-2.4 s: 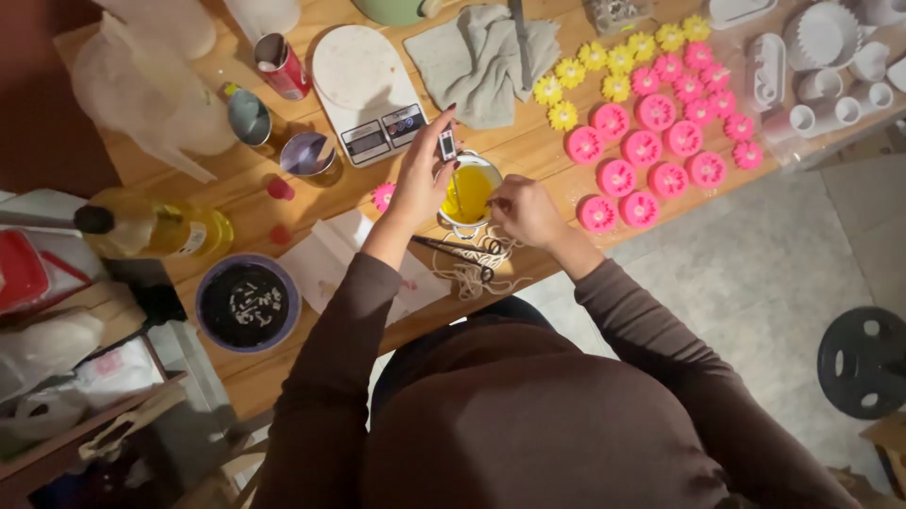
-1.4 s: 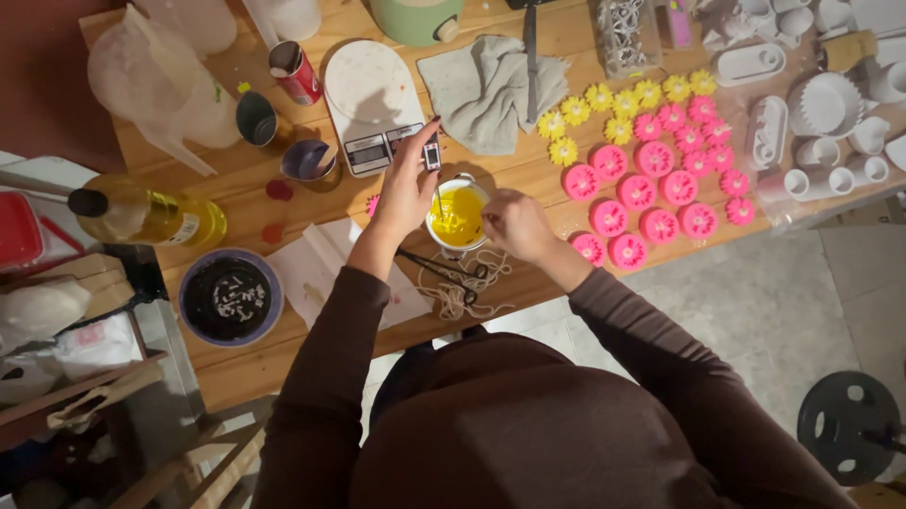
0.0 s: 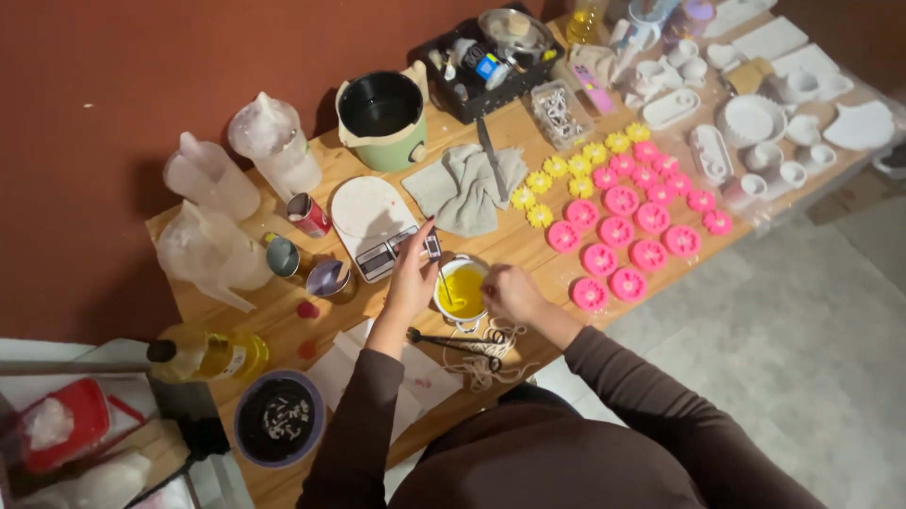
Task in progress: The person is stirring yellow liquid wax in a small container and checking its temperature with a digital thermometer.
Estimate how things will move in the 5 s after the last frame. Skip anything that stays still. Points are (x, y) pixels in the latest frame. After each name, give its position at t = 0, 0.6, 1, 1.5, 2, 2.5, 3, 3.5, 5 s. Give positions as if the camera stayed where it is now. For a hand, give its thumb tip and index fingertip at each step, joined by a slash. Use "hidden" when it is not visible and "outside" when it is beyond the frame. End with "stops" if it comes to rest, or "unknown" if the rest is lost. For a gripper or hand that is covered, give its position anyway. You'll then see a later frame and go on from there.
digital probe thermometer: (433, 247) (434, 250) (432, 256) (433, 253) (435, 253) (435, 254) (438, 254) (438, 253) (416, 288)
wooden stirring stick: (480, 290) (481, 268) (485, 281) (476, 274) (473, 303) (478, 306) (483, 274) (483, 276) (462, 296)
left hand: (438, 263)/(432, 222) (438, 265)/(433, 224) (435, 269)/(432, 227) (436, 268)/(431, 226) (438, 269)/(432, 225) (438, 269)/(432, 227) (441, 267)/(436, 228) (441, 269)/(436, 226) (426, 298)/(406, 266)
right hand: (486, 293)/(484, 289) (484, 288)/(481, 283) (489, 288)/(485, 283) (483, 295)/(478, 290) (481, 307)/(475, 301) (486, 310)/(486, 308) (487, 296)/(484, 291) (490, 298)/(486, 293) (469, 291)/(471, 287)

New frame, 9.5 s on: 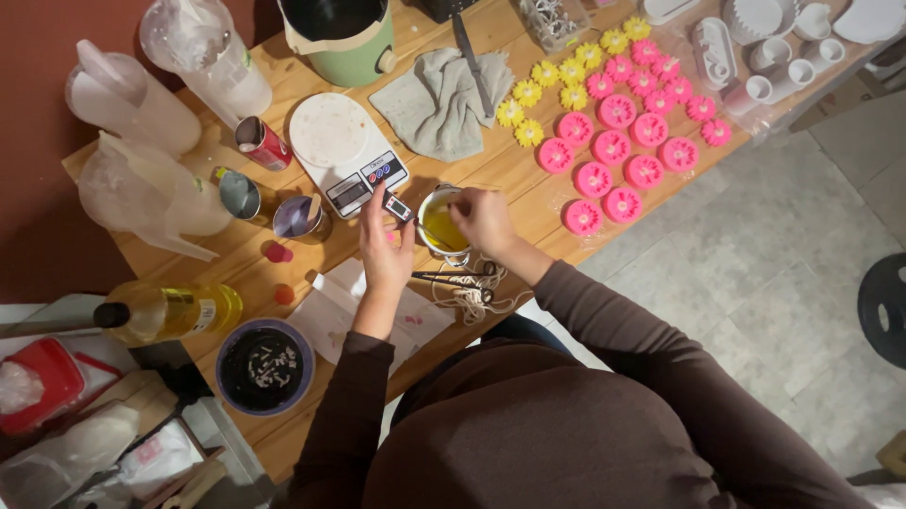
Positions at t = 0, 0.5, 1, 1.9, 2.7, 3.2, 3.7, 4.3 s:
digital probe thermometer: (398, 209) (396, 208) (396, 210) (395, 209) (396, 209) (397, 209) (405, 180) (407, 181)
wooden stirring stick: (444, 209) (443, 211) (456, 214) (447, 213) (446, 203) (443, 220) (468, 240) (475, 197)
left hand: (413, 218)/(382, 181) (410, 218)/(379, 183) (410, 220)/(378, 183) (409, 221)/(377, 184) (411, 220)/(378, 183) (410, 218)/(380, 183) (412, 194)/(392, 150) (416, 196)/(393, 152)
right hand: (452, 205)/(455, 201) (453, 211)/(454, 209) (466, 209)/(465, 208) (460, 209)/(460, 204) (463, 216)/(452, 202) (457, 222)/(448, 218) (476, 244)/(468, 237) (484, 228)/(483, 225)

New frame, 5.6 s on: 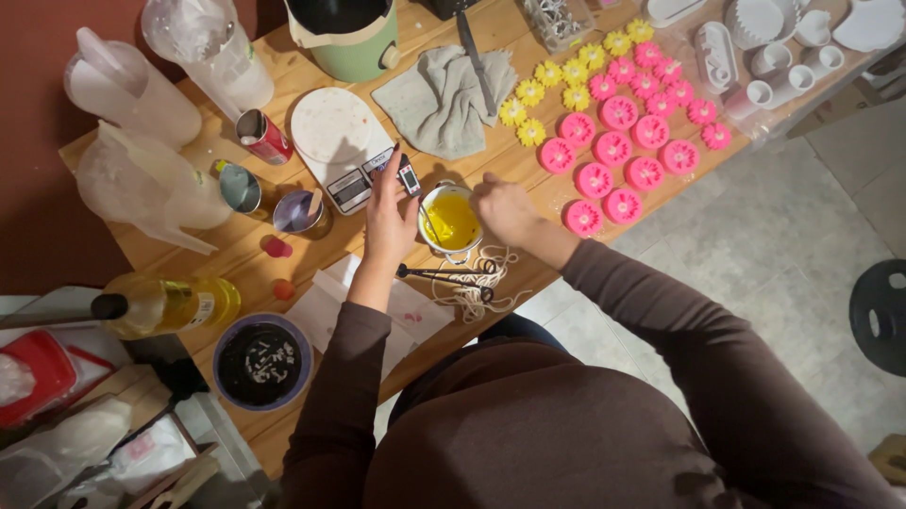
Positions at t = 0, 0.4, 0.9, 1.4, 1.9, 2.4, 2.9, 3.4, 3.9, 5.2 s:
digital probe thermometer: (409, 180) (409, 181) (410, 181) (392, 207) (395, 219) (393, 227) stops
wooden stirring stick: (473, 191) (470, 187) (454, 224) (442, 219) (449, 216) (445, 216) (444, 223) (445, 214) stops
left hand: (417, 196)/(396, 148) (416, 198)/(397, 150) (418, 199)/(398, 150) (408, 219)/(372, 183) (410, 231)/(371, 203) (411, 235)/(370, 209) stops
right hand: (485, 213)/(481, 209) (482, 213)/(477, 207) (467, 229)/(462, 226) (466, 226)/(455, 216) (463, 214)/(466, 211) (458, 211)/(460, 215) (455, 218)/(458, 216) (455, 209)/(457, 212) stops

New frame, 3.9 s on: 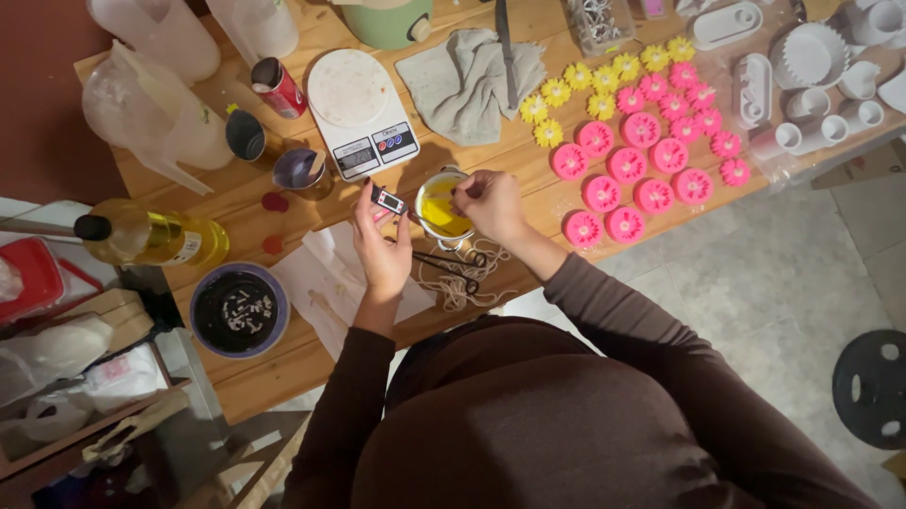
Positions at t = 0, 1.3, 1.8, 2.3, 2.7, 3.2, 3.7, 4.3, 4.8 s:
right hand: (458, 191)/(458, 194) (456, 193)/(458, 195) (462, 198)/(464, 199) (459, 190)/(459, 191) (452, 194)/(454, 199) (457, 206)/(460, 205) (454, 195)/(457, 196) (473, 205)/(461, 193) (470, 208)/(457, 195)

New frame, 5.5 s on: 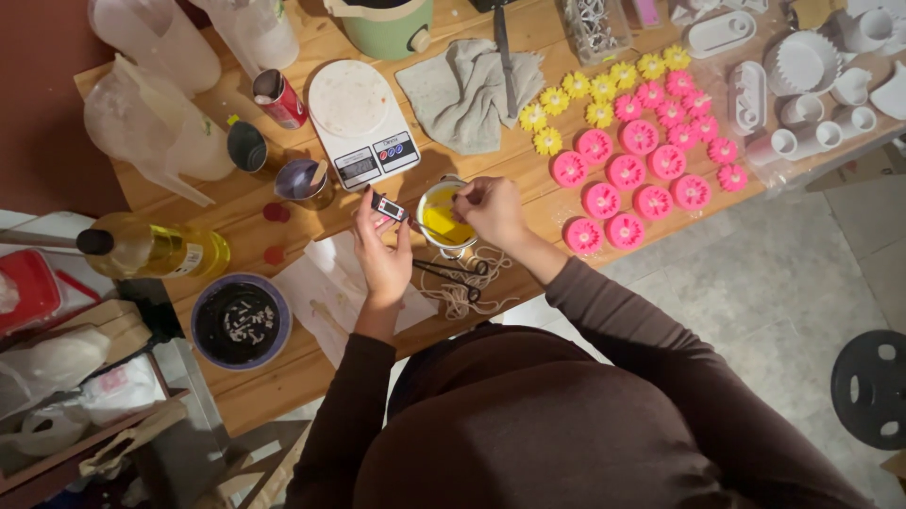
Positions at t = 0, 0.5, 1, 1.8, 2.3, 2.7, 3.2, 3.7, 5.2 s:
wooden stirring stick: (446, 202) (442, 207) (445, 217) (448, 213) (442, 197) (442, 194) (442, 193) (446, 209) (467, 187)
right hand: (458, 198)/(458, 199) (452, 204)/(453, 205) (454, 213)/(457, 211) (458, 208)/(461, 207) (453, 192)/(455, 192) (456, 192)/(456, 191) (453, 191)/(454, 190) (456, 205)/(462, 203) (481, 191)/(474, 185)

